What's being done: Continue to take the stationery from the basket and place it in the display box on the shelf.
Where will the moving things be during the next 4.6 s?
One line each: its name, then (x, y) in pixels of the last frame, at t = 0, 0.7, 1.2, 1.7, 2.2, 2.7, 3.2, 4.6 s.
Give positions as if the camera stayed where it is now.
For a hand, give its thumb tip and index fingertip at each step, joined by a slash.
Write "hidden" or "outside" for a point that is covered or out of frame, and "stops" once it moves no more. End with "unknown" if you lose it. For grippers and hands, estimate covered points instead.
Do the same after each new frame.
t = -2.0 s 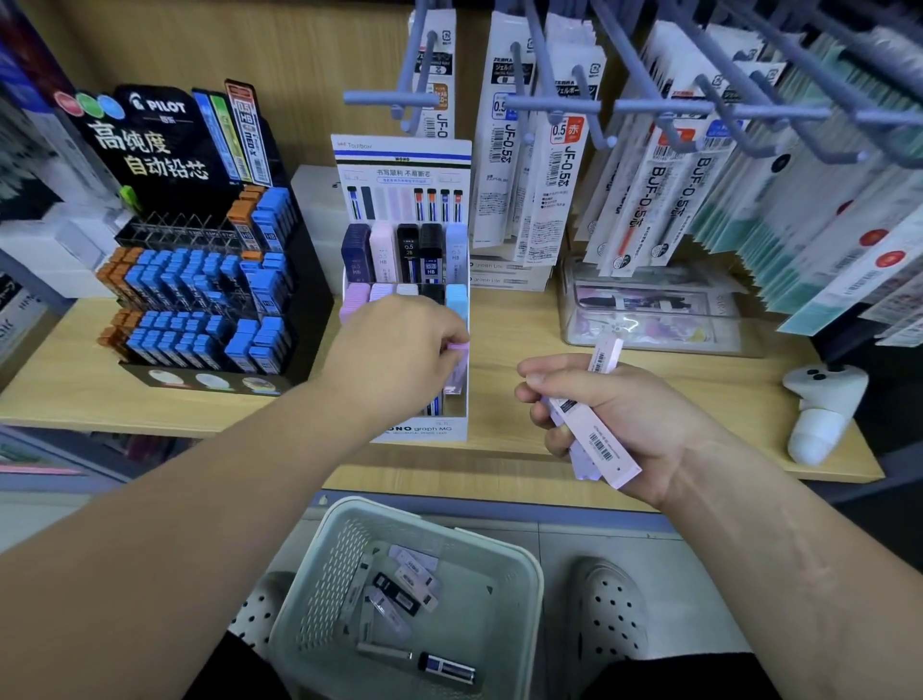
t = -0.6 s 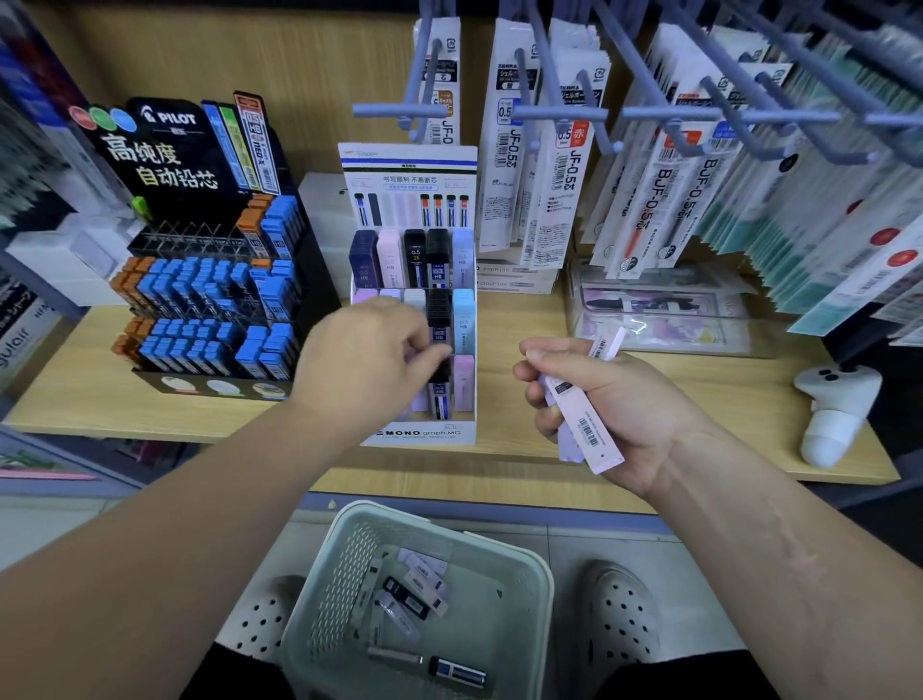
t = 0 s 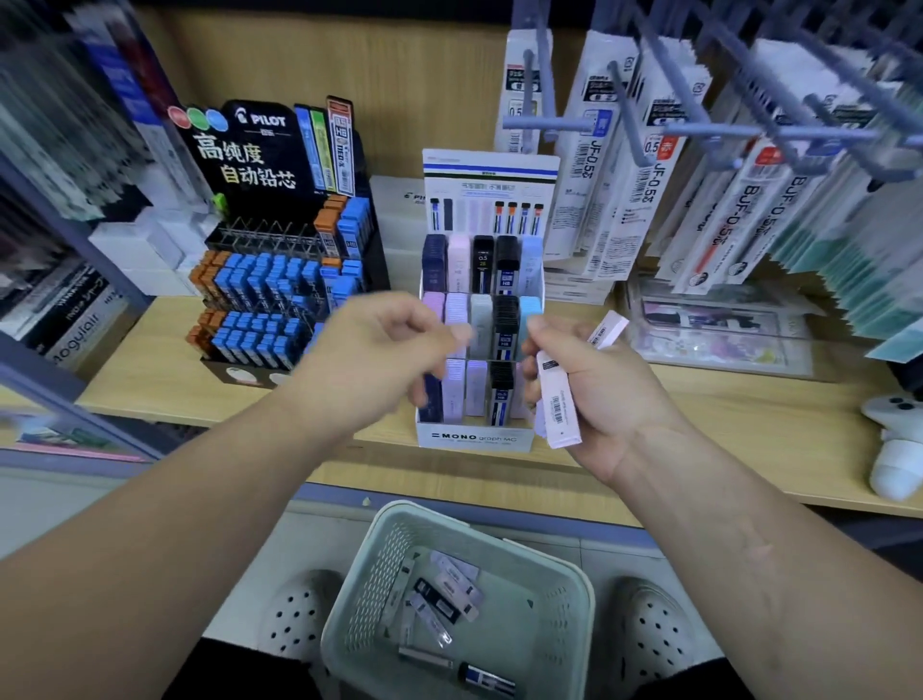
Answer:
pale pink lead case with barcode: (557, 400) (470, 353) (498, 392) (455, 247) (461, 261) (461, 261) (462, 253) (462, 253)
pale pink pencil lead case: (606, 335) (579, 342) (574, 347) (619, 337) (630, 336) (640, 339) (591, 347) (490, 338)
lavender pencil lead case: (541, 419) (543, 409) (551, 427) (581, 409) (593, 409) (602, 415) (562, 432) (562, 383)
left hand: (468, 332)/(447, 350) (468, 391)/(479, 344) (496, 357)/(515, 320) (444, 225)/(448, 197) (453, 248)/(459, 226) (451, 262)/(459, 244) (598, 332)/(591, 319) (466, 304)/(476, 347)
right hand: (521, 326)/(527, 333) (503, 331)/(517, 353) (505, 356)/(498, 361) (546, 347)/(531, 345) (555, 351)/(542, 345) (565, 360)/(547, 347) (532, 405)/(521, 377) (502, 326)/(505, 324)

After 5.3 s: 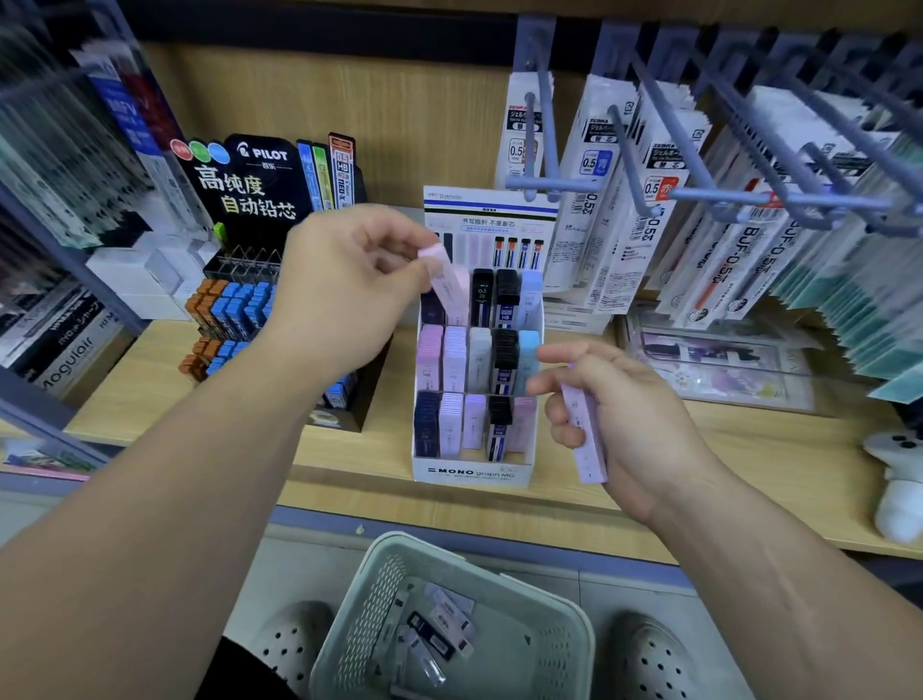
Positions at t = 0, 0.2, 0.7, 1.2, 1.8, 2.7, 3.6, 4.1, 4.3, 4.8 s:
lavender pencil lead case: (584, 430) (594, 420) (608, 405) (594, 405) (547, 462) (525, 393) (467, 421) (463, 429) hidden hidden
lavender pencil lead case: hidden hidden (582, 408) (572, 401) (524, 427) (421, 363) (401, 410) (441, 426) (462, 425) (477, 422)
left hand: (437, 258)/(435, 250) (445, 268)/(449, 260) (448, 297)/(454, 284) (507, 334)/(517, 343) (503, 396)/(499, 404) (405, 325)/(408, 331) (382, 374)/(383, 377) (437, 397)/(434, 397) (453, 391)/(454, 389) (423, 401)/(410, 411)
right hand: (558, 379)/(535, 358) (578, 374)/(549, 349) (584, 352)/(567, 328) (562, 342)/(558, 347) (509, 370)/(491, 408) (509, 362)/(520, 346) (468, 401)/(472, 401) (464, 385)/(467, 365) (460, 403)/(460, 382) (487, 415)/(486, 411)

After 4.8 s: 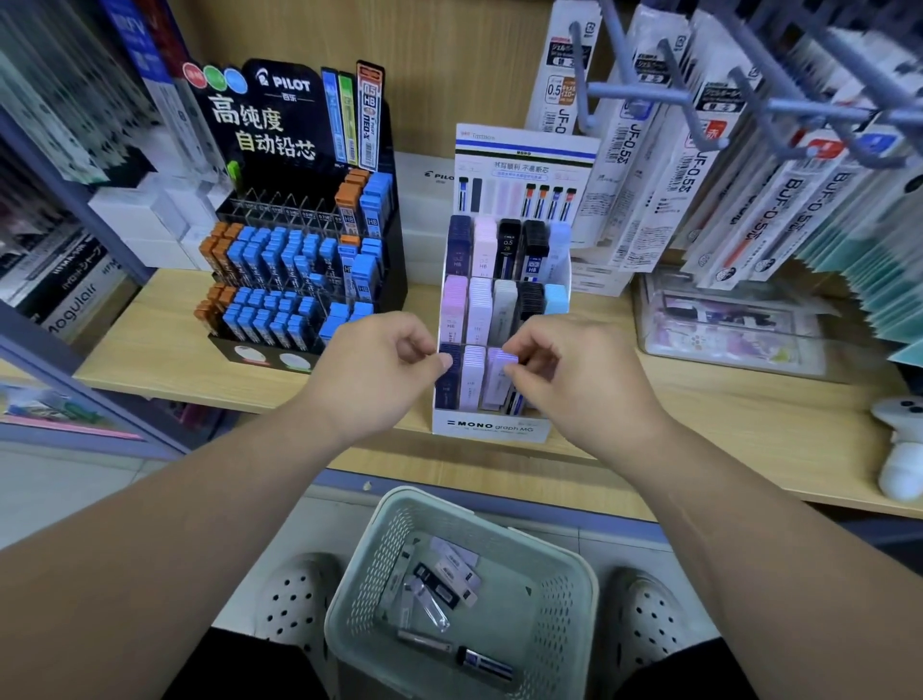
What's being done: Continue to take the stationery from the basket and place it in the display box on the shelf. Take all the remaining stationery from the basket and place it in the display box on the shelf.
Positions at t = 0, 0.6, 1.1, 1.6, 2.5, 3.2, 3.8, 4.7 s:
pale green plastic basket: (461, 600) (461, 600) (461, 600) (461, 600) (466, 584) stops
bunch of pastel lead cases: (446, 573) (446, 573) (446, 573) (446, 573) (435, 572) (422, 581) (419, 584) (437, 603)
left hand: (447, 353)/(433, 362) (448, 351)/(435, 356) (448, 350)/(436, 355) (347, 468)/(336, 469) (358, 557)/(367, 541) stops
right hand: (512, 368)/(512, 364) (498, 367)/(499, 361) (505, 379)/(514, 371) (495, 550)/(501, 539) (425, 596)/(461, 542) (404, 626)/(439, 550) (417, 616)/(439, 574) (444, 620)/(452, 599)

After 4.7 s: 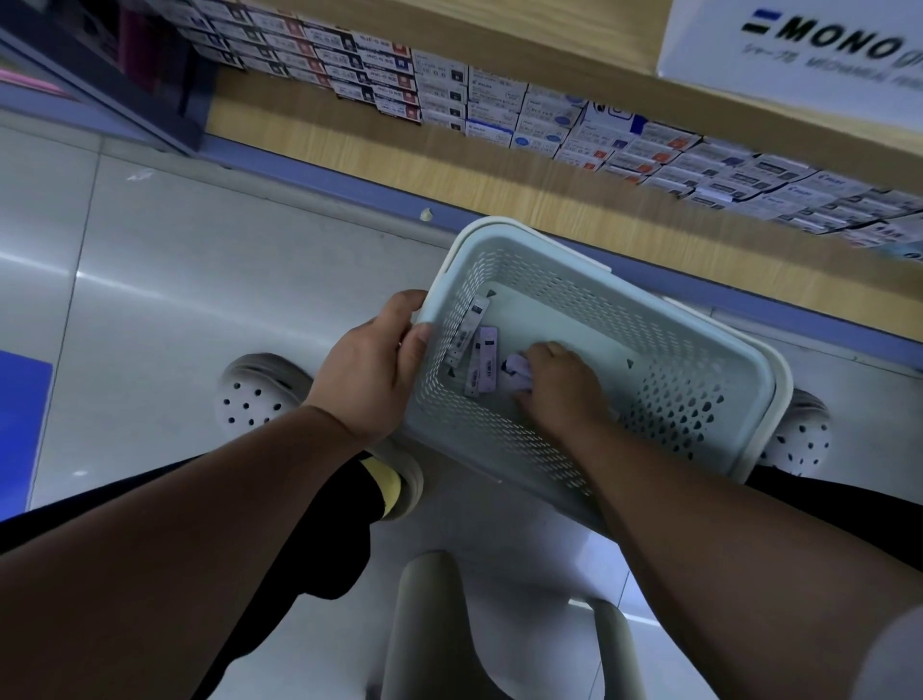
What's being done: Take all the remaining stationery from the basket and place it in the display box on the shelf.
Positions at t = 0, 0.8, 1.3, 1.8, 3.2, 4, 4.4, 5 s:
bunch of pastel lead cases: (511, 371) (532, 334) (484, 339) (499, 334) (493, 358) (858, 465) (847, 475) (845, 476)
pink pencil lead case: hidden hidden (577, 402) (577, 402) (577, 402) (577, 402) (576, 410) (575, 421)
left hand: (426, 322)/(430, 295) (427, 323)/(432, 297) (431, 327)/(436, 303) (430, 324)/(437, 302) (432, 331)/(438, 305) (592, 406)/(580, 362) (579, 422)/(580, 408) (557, 407)/(561, 405)
right hand: (517, 390)/(529, 369) (511, 336)/(524, 347) (455, 350)/(485, 349) (479, 343)/(484, 353) (456, 356)/(464, 352) (772, 428)/(770, 428) (765, 436)/(776, 437) (767, 436)/(775, 437)

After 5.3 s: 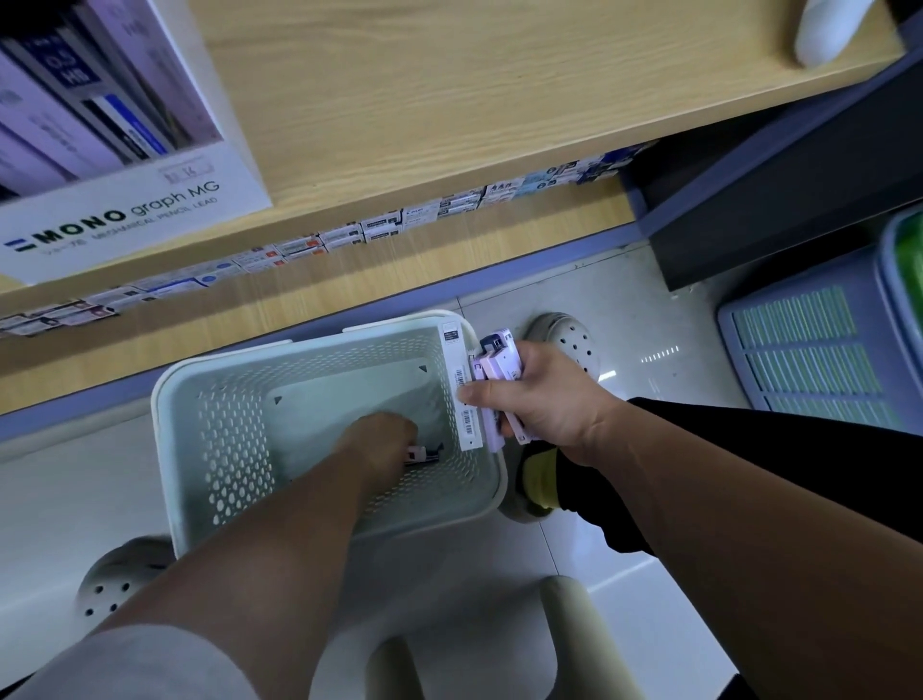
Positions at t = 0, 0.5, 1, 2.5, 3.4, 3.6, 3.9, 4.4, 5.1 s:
bunch of pastel lead cases: (499, 390) (494, 379) (439, 267) outside outside outside outside outside outside
black-capped blue striped lead case: (425, 458) (394, 425) (237, 271) outside (225, 17) (205, 20) (167, 96) (225, 47) (205, 57)
pink pencil lead case: (414, 453) (376, 415) (93, 357) outside outside hidden outside outside hidden
light grey pencil lead case: (460, 384) (447, 397) hidden hidden hidden hidden hidden hidden hidden
left hand: (399, 452)/(403, 451) (391, 444)/(388, 427) (243, 313)/(237, 304) outside outside unknown
right hand: (461, 389)/(470, 388) (451, 385)/(462, 381) (250, 296)/(282, 238) outside outside outside outside outside outside

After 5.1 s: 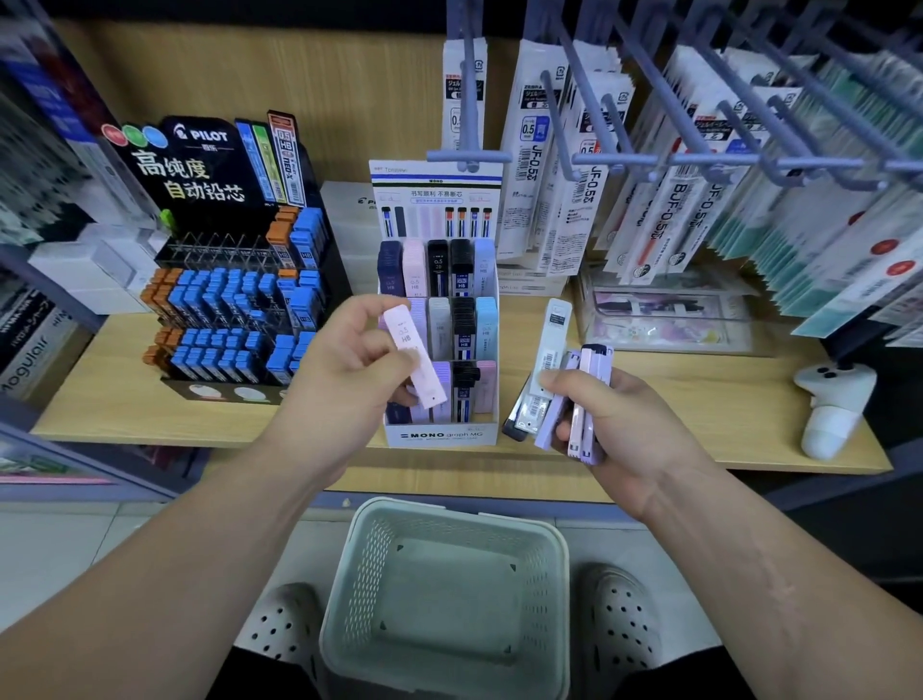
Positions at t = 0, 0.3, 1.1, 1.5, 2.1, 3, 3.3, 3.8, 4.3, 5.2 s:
bunch of pastel lead cases: (584, 403) (588, 401) (613, 411) (568, 418) (563, 409) (560, 411) (559, 410) (559, 408) (560, 405) (558, 397)
black-capped blue striped lead case: (518, 416) (520, 414) (545, 427) (509, 447) hidden hidden hidden hidden hidden (510, 396)
pink pencil lead case: (415, 355) (424, 352) (486, 383) hidden hidden (485, 387) (485, 387) (485, 387) (485, 387) hidden
light grey pencil lead case: (548, 355) (551, 354) (575, 361) (523, 373) (478, 368) (425, 310) (435, 315) (438, 326) (438, 327) (438, 302)
light grey pencil lead case: hidden hidden hidden hidden (519, 402) (515, 405) (515, 403) (513, 402) (516, 398) (502, 377)
left hand: (408, 353)/(413, 311) (413, 334)/(413, 313) (479, 396)/(492, 373) (537, 356)/(528, 346) (489, 358)/(487, 343) (422, 284)/(423, 269) (431, 291)/(432, 279) (440, 306)/(435, 303) (433, 312)/(433, 298) (492, 341)/(494, 340)
right hand: (536, 378)/(541, 378) (539, 378)/(541, 377) (564, 388)/(570, 393) (522, 405)/(529, 404) (510, 385)/(506, 380) (507, 392)/(507, 389) (506, 393)/(508, 390) (505, 389)/(504, 388) (509, 387)/(511, 385) (502, 370)/(499, 371)

